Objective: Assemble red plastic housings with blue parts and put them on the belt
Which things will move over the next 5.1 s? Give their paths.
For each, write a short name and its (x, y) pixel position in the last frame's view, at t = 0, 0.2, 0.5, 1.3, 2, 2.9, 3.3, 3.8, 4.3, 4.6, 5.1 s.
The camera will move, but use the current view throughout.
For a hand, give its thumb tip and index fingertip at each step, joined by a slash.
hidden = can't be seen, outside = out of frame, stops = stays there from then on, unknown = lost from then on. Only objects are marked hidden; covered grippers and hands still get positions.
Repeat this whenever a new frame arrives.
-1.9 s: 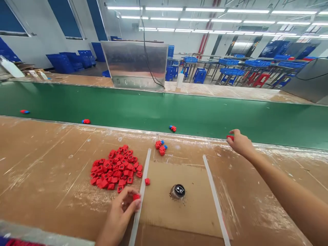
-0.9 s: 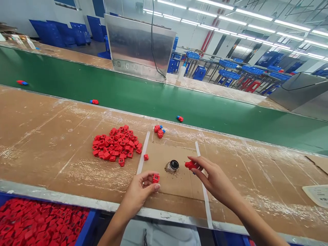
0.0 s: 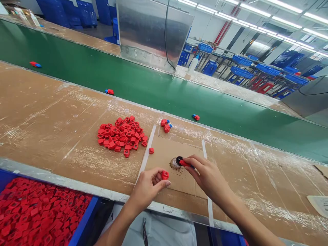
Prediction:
red and blue plastic part: (185, 163) (185, 164) (189, 158) (173, 180) (169, 183) outside hidden hidden hidden hidden hidden
red plastic housing: (165, 175) (165, 175) (166, 175) (166, 180) (164, 182) outside hidden hidden hidden hidden hidden
red and blue plastic part: (196, 117) (196, 117) (196, 117) (196, 117) (196, 117) (196, 117) (196, 117) (210, 134) (227, 154) (221, 171) (210, 168)
red plastic housing: (151, 150) (151, 150) (151, 150) (151, 150) (151, 150) (151, 143) (143, 150) (133, 161) (142, 165) (151, 167) (167, 176)
left hand: (170, 181)/(168, 180) (171, 181)/(168, 180) (171, 181)/(169, 179) (173, 189)/(172, 184) (165, 188)/(168, 192) (156, 143)/(154, 139) unknown
right hand: (187, 164)/(182, 164) (186, 164)/(182, 164) (190, 161)/(186, 157) (176, 183)/(171, 178) (173, 185)/(166, 185) outside (239, 131)/(237, 133) (227, 124)/(233, 128) (217, 155)/(213, 154) (210, 168)/(202, 161) (200, 169)/(196, 164)

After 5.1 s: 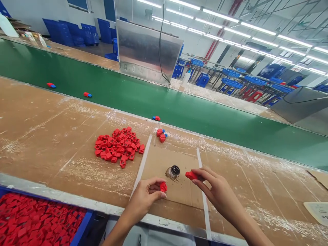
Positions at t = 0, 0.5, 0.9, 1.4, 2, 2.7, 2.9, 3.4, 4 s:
red and blue plastic part: (192, 176) (184, 173) (183, 173) (184, 173) (184, 174) (186, 170) (185, 174) (174, 187) (170, 192)
left hand: (166, 195)/(168, 184) (163, 190)/(161, 181) (164, 190)/(162, 184) (165, 190)/(162, 184) (164, 190)/(162, 184) (165, 194)/(163, 187) (166, 196)/(165, 189) (167, 198)/(168, 189) (165, 198)/(168, 196)
right hand: (195, 178)/(191, 174) (183, 174)/(180, 171) (181, 175)/(180, 173) (182, 174)/(180, 172) (180, 176)/(180, 174) (184, 173)/(182, 168) (184, 179)/(180, 173) (173, 190)/(168, 184) (172, 194)/(166, 194)

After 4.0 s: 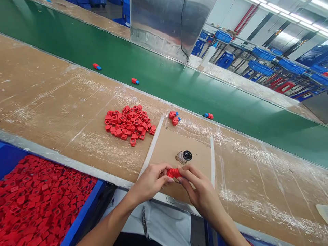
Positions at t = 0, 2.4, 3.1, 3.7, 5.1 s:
red and blue plastic part: (209, 115) (235, 119) (218, 154) (205, 159) (194, 159)
red plastic housing: (133, 142) (144, 144) (176, 164) (173, 168) (172, 169)
left hand: (174, 179)/(176, 177) (149, 148)/(144, 142) (179, 169)/(177, 161) (176, 174)/(176, 166) (178, 175)/(178, 169)
right hand: (181, 177)/(175, 176) (230, 120)/(230, 118) (216, 155)/(208, 150) (204, 160)/(197, 153) (194, 160)/(192, 161)

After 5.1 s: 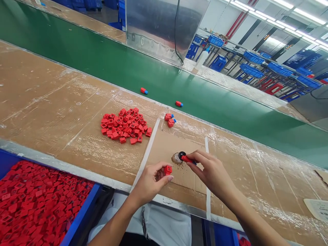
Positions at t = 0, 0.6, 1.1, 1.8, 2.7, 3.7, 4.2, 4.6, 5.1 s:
red and blue plastic part: (188, 159) (191, 156) (194, 153) (179, 172) (174, 177) (231, 193) hidden hidden hidden
red plastic housing: (168, 170) (168, 170) (168, 169) (170, 177) (169, 178) (222, 186) hidden hidden hidden
red and blue plastic part: (179, 104) (179, 104) (179, 104) (179, 104) (179, 104) (179, 104) (179, 104) (238, 105) (250, 123)
red plastic housing: (133, 141) (133, 141) (133, 141) (133, 141) (133, 141) (133, 141) (131, 135) (134, 142) (138, 154)
left hand: (173, 176)/(174, 170) (173, 177)/(173, 171) (173, 176)/(174, 171) (175, 185)/(180, 174) (174, 185)/(180, 181) (158, 164)/(156, 155) (134, 137)/(133, 134) unknown
right hand: (189, 160)/(187, 161) (192, 157)/(191, 157) (194, 156)/(192, 154) (182, 176)/(178, 170) (180, 181)/(174, 180) (238, 200)/(233, 189) unknown

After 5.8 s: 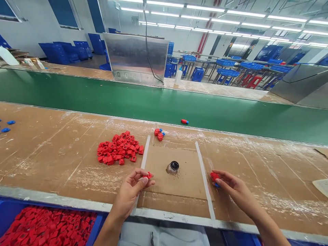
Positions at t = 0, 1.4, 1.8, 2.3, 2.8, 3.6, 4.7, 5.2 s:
red and blue plastic part: (215, 178) (185, 168) (185, 169) (186, 166) (181, 183) (175, 193) outside hidden
red plastic housing: (150, 176) (164, 184) (164, 184) (164, 183) (165, 186) (165, 191) outside hidden
red plastic housing: (121, 162) (121, 162) (121, 162) (121, 162) (121, 162) (121, 162) (127, 154) (131, 156)
left hand: (149, 177)/(148, 173) (167, 189)/(168, 181) (167, 189)/(168, 184) (167, 187)/(167, 184) (169, 191)/(170, 184) (167, 195)/(172, 196) (133, 154)/(129, 150) unknown
right hand: (216, 177)/(211, 171) (180, 168)/(176, 166) (179, 169)/(176, 167) (181, 167)/(178, 164) (176, 184)/(171, 179) (173, 192)/(167, 191) outside (264, 149)/(261, 145)

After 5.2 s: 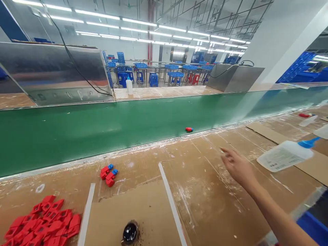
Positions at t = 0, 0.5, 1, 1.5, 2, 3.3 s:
red and blue plastic part: (190, 129) (195, 153) (205, 199) (208, 208) (210, 210) (159, 217)
right hand: (223, 155)/(219, 149) (189, 129)/(186, 129) (202, 224)/(196, 204) (207, 239)/(200, 216) (209, 236)/(203, 215) outside

